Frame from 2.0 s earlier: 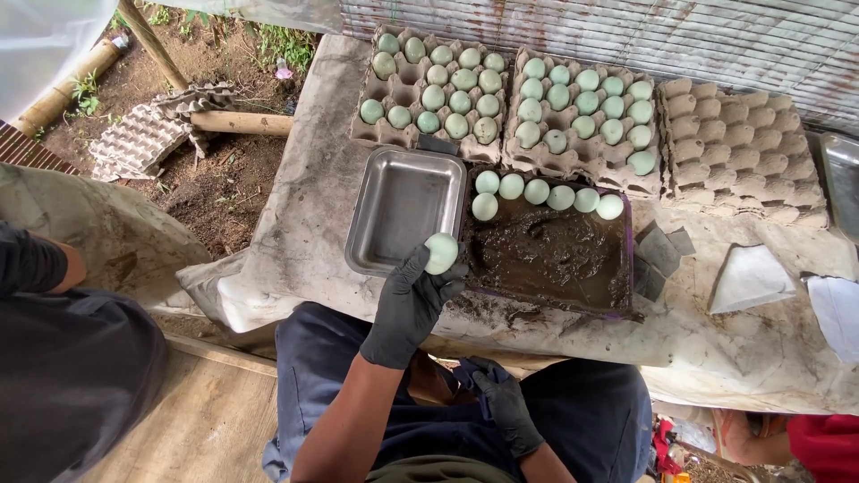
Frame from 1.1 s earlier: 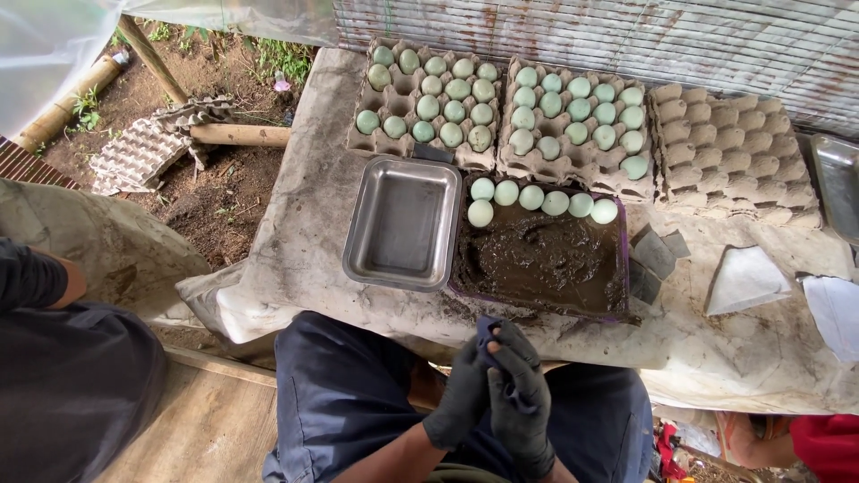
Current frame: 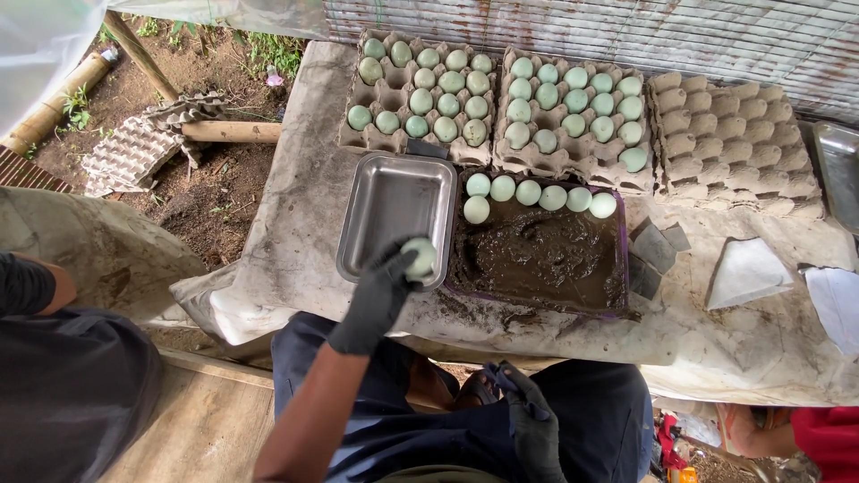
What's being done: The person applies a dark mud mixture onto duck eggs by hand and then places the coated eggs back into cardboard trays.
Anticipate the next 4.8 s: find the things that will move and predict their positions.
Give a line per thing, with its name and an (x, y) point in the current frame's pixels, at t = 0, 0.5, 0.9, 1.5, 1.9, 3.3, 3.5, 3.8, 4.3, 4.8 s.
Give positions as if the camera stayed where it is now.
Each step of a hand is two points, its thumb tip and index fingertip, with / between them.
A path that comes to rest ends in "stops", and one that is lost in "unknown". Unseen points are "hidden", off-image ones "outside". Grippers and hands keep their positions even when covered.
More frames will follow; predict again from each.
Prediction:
pale green duck egg: (419, 259) (377, 122) (383, 90) (388, 95) stops
dark blue cloth: (494, 381) (489, 377) (492, 369) (496, 372) (496, 372) (521, 374) (562, 368) (628, 351) (713, 285) (704, 260)
left hand: (415, 254)/(426, 238) (387, 131)/(381, 117) (388, 107)/(386, 79) (384, 109)/(394, 82) (386, 111)/(398, 89) (429, 189)/(419, 147) (454, 331)/(465, 312) (469, 398)/(474, 383) (444, 374)/(446, 375) (441, 366)/(439, 364)
right hand: (507, 391)/(507, 369) (500, 386)/(498, 371) (502, 379)/(507, 371) (501, 377)/(502, 372) (501, 376)/(503, 371) (527, 378)/(521, 363) (575, 379)/(581, 359) (627, 363)/(633, 339) (711, 284)/(712, 271) (709, 243)/(693, 249)

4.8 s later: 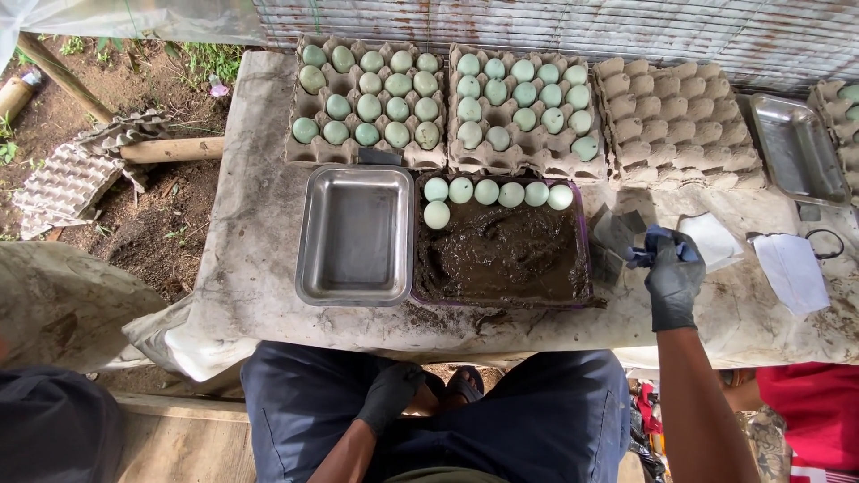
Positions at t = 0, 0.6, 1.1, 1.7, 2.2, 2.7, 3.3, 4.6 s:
dark blue cloth: (660, 246) (580, 156) (520, 137) (528, 158) (524, 163) (523, 139) (502, 153) (515, 177)
grayish green duck egg: (498, 137) (498, 137) (498, 137) (498, 138) (494, 136) (497, 112) hidden (493, 116)
pale stained duck egg: (470, 134) (470, 134) (470, 134) (470, 134) (470, 134) (470, 134) (470, 134) (475, 155)
left hand: (421, 375)/(420, 373) (426, 371)/(420, 383) (429, 371)/(415, 383) (428, 371)/(429, 381) (429, 372)/(427, 373) (431, 372)/(426, 374) (428, 370)/(423, 384) (446, 401)/(430, 407)
right hand: (663, 228)/(650, 235) (570, 115)/(573, 114) (488, 103)/(498, 102) (510, 143)/(493, 127) (494, 150)/(496, 130) (495, 123)/(506, 99) (465, 129)/(469, 115) (484, 159)/(476, 136)

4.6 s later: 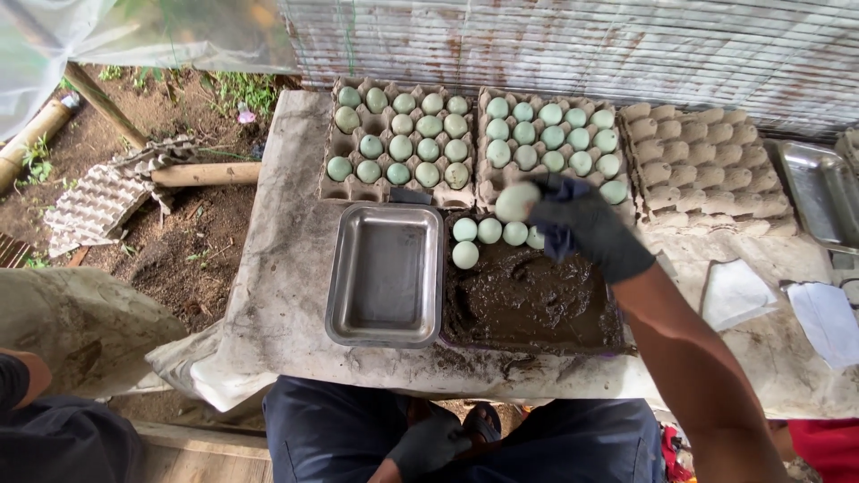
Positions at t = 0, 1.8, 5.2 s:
dark blue cloth: (557, 225) (484, 412) (465, 399)
left hand: (471, 443)/(454, 447) (476, 379)/(478, 381) (449, 362)/(455, 380)
right hand: (527, 209)/(516, 184) (486, 430)/(483, 386) (454, 455)/(467, 394)

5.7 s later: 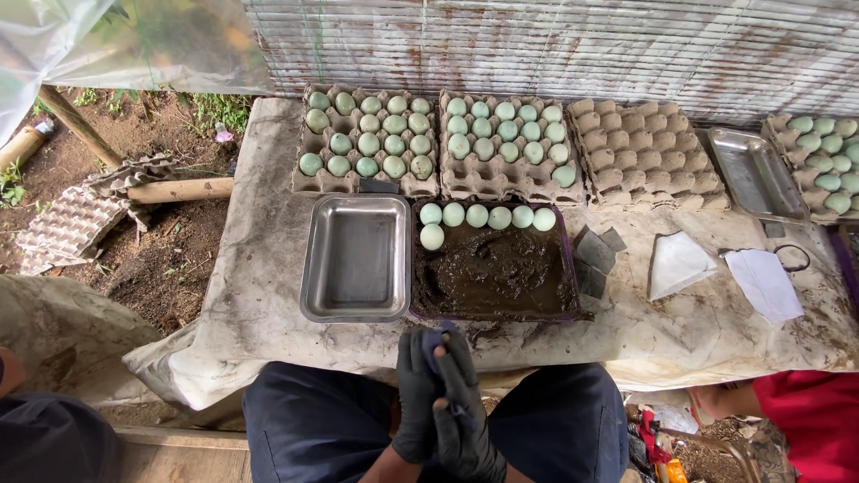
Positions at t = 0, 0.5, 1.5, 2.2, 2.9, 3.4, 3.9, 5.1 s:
dark blue cloth: (435, 345) (463, 343) (471, 371) (471, 365) (496, 370) (482, 390) (472, 390) (469, 359)
left hand: (418, 349)/(435, 341) (433, 351)/(443, 357) (462, 366)/(466, 376) (461, 362)/(465, 361) (436, 349)/(451, 351) (453, 373)/(456, 355) (438, 349)/(450, 358) (453, 367)/(460, 370)
right hand: (442, 396)/(444, 348) (463, 350)/(460, 334) (461, 342)/(471, 300) (456, 380)/(467, 325) (485, 361)/(481, 340) (459, 372)/(455, 356) (456, 383)/(455, 347) (464, 360)/(453, 344)

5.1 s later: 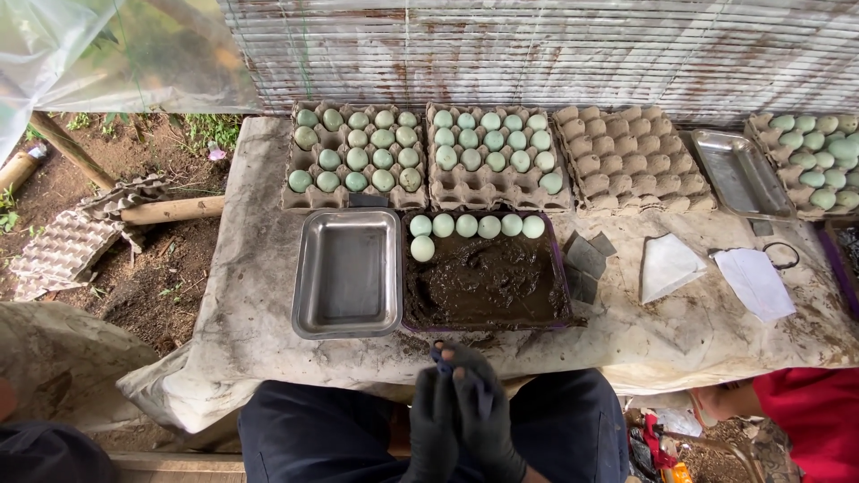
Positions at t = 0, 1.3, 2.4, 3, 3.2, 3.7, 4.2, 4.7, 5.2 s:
dark blue cloth: (459, 372) (459, 370) (459, 348) (441, 378) (455, 371) (469, 362) (491, 365) (456, 361) (456, 367)
pale stained duck egg: hidden hidden (411, 309) (434, 346) (435, 358) (453, 366) (472, 374) (454, 390) (436, 365)
left hand: (446, 380)/(453, 383) (460, 383)/(468, 380) (385, 286)/(422, 292) (421, 328)/(432, 334) (439, 338)/(449, 345) (470, 366)/(473, 352) (476, 364)/(473, 359) (468, 374)/(476, 383) (452, 366)/(467, 365)
right hand: (455, 373)/(443, 357) (465, 365)/(450, 355) (484, 353)/(490, 329) (445, 382)/(451, 338) (461, 365)/(460, 339) (484, 344)/(473, 329) (492, 361)/(486, 348) (477, 365)/(465, 344) (467, 376)/(455, 349)

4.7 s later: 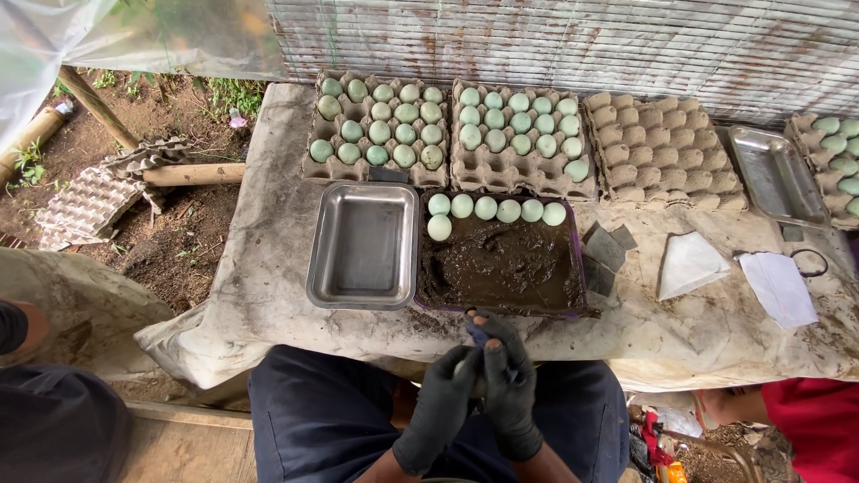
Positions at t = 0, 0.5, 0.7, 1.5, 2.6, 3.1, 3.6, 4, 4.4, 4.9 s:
dark blue cloth: (481, 335) (480, 341) (463, 328) (650, 258) (660, 255) (660, 255) (660, 255) (660, 255) (660, 255) hidden
pale stained duck egg: (464, 369) (449, 343) (442, 332) (443, 411) (447, 384) (451, 386) (434, 382) (419, 378) (427, 385) (433, 386)
dark gray sandpaper piece: (604, 248) (604, 248) (604, 248) (604, 248) (607, 257) (476, 359) (468, 393) (562, 322) (636, 231) (637, 231)
small gray sandpaper piece: (623, 237) (623, 237) (623, 237) (623, 237) (622, 239) (537, 304) (458, 365) (450, 365) (460, 371) (467, 376)
left hand: (479, 354)/(487, 364) (465, 345)/(479, 345) (429, 316)/(449, 314) (444, 379)/(453, 396) (445, 357)/(460, 368) (452, 362)/(456, 351) (430, 354)/(438, 349) (415, 353)/(420, 345) (424, 355)/(437, 362) (430, 355)/(446, 381)
right hand: (492, 345)/(480, 324) (481, 356)/(470, 328) (460, 388)/(457, 357) (621, 267)/(628, 259) (618, 246)/(620, 239) (471, 366)/(468, 353) (465, 386)/(462, 366) (561, 327)/(561, 323) (649, 227)/(651, 228) (637, 219)/(634, 220)

